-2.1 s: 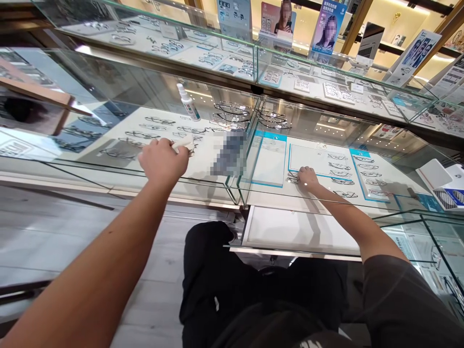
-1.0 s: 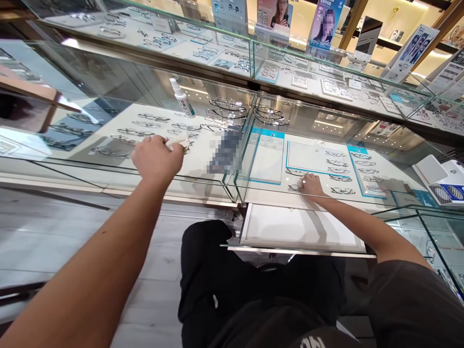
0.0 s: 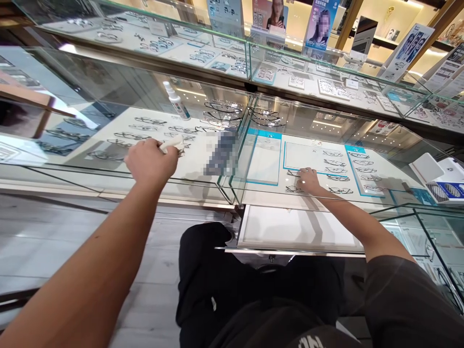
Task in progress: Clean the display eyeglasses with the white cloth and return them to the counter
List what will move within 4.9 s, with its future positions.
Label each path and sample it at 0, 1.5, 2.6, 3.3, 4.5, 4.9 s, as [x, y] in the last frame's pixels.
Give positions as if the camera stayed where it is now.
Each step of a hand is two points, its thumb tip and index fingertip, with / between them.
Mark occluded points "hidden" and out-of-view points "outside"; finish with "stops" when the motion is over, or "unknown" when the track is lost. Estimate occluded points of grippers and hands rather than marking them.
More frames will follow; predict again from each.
white cleaning cloth: [173, 143] [170, 144] [171, 144] [175, 145] [181, 147] [182, 146]
bunch of dark wire eyeglasses: [267, 120] [267, 120] [267, 120] [267, 120] [268, 119] [277, 134]

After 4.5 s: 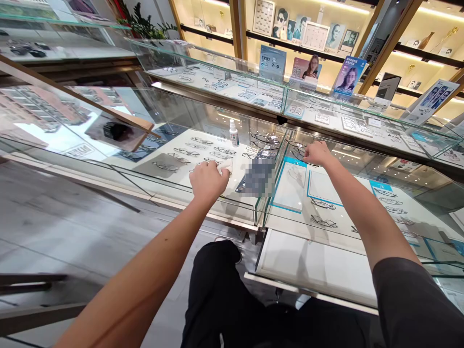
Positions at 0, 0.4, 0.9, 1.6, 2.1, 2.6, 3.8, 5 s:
bunch of dark wire eyeglasses: [299, 151] [307, 166] [296, 256] [318, 194] [316, 192] [317, 192] [318, 191] [320, 190]
left hand: [222, 169]/[217, 168] [222, 167]/[216, 166] [222, 167]/[215, 166] [217, 169]/[208, 168] [216, 170]/[207, 168] [216, 170]/[207, 168] [216, 169]/[207, 168] [217, 169]/[210, 169]
right hand: [304, 159]/[306, 160] [316, 171]/[314, 174] [304, 258]/[304, 265] [324, 194]/[319, 195] [319, 194]/[316, 195] [320, 194]/[318, 195] [316, 190]/[317, 190] [280, 214]/[282, 219]

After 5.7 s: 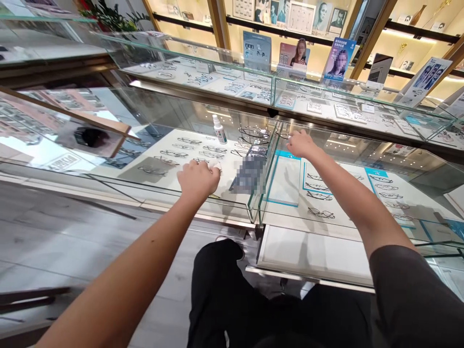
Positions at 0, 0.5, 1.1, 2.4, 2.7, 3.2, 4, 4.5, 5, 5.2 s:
black oval wire eyeglasses: [289, 137] [289, 136] [292, 265] [314, 173] [314, 172] [316, 168] stops
bunch of thin black eyeglasses: [244, 153] [244, 153] [244, 153] [244, 153] [244, 153] [244, 153] [244, 153] [248, 149] [242, 176] [238, 195]
left hand: [212, 168]/[207, 169] [213, 168]/[208, 169] [210, 165]/[202, 165] [206, 168]/[198, 174] [205, 168]/[198, 174] [208, 167]/[201, 172] [215, 165]/[211, 167] stops
right hand: [285, 142]/[289, 149] [283, 142]/[283, 142] [298, 286]/[293, 268] [310, 170]/[312, 171] [308, 172]/[311, 174] [279, 190]/[279, 191] [240, 227]/[255, 230] [254, 153]/[255, 152] unknown

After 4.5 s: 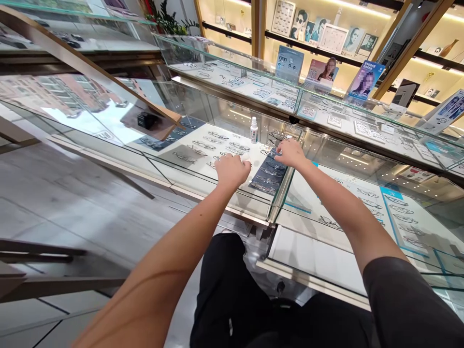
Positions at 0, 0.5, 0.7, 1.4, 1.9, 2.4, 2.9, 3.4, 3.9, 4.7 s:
bunch of thin black eyeglasses: [272, 152] [270, 174] [268, 191] [299, 202] [294, 197] [295, 196] [295, 198] [299, 195] stops

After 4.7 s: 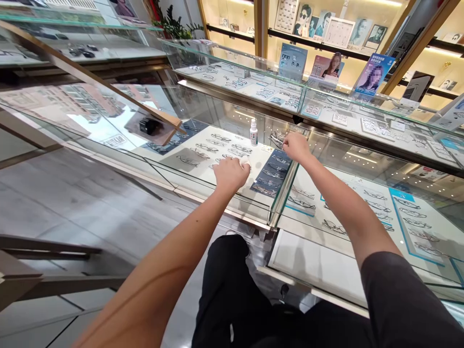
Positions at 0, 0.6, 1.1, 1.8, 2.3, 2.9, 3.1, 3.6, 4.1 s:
bunch of black round eyeglasses: [281, 141] [302, 250] [297, 198] [302, 182] [302, 182] [303, 181] stops
right hand: [286, 145]/[283, 150] [311, 252]/[308, 258] [298, 200]/[295, 202] [304, 182]/[302, 183] [303, 183]/[302, 182] [301, 180]/[301, 178] [291, 187]/[290, 189] [276, 256]/[285, 259] [283, 142]/[286, 140]

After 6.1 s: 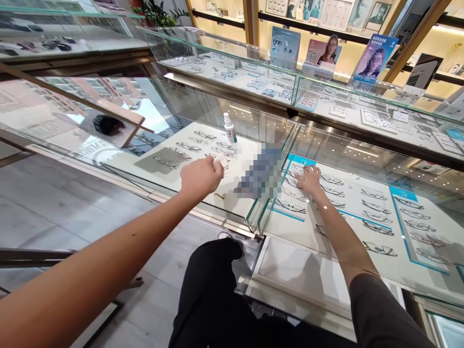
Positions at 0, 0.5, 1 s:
right hand: [296, 172]/[300, 169] [294, 169]/[297, 172] [279, 188]/[281, 192]

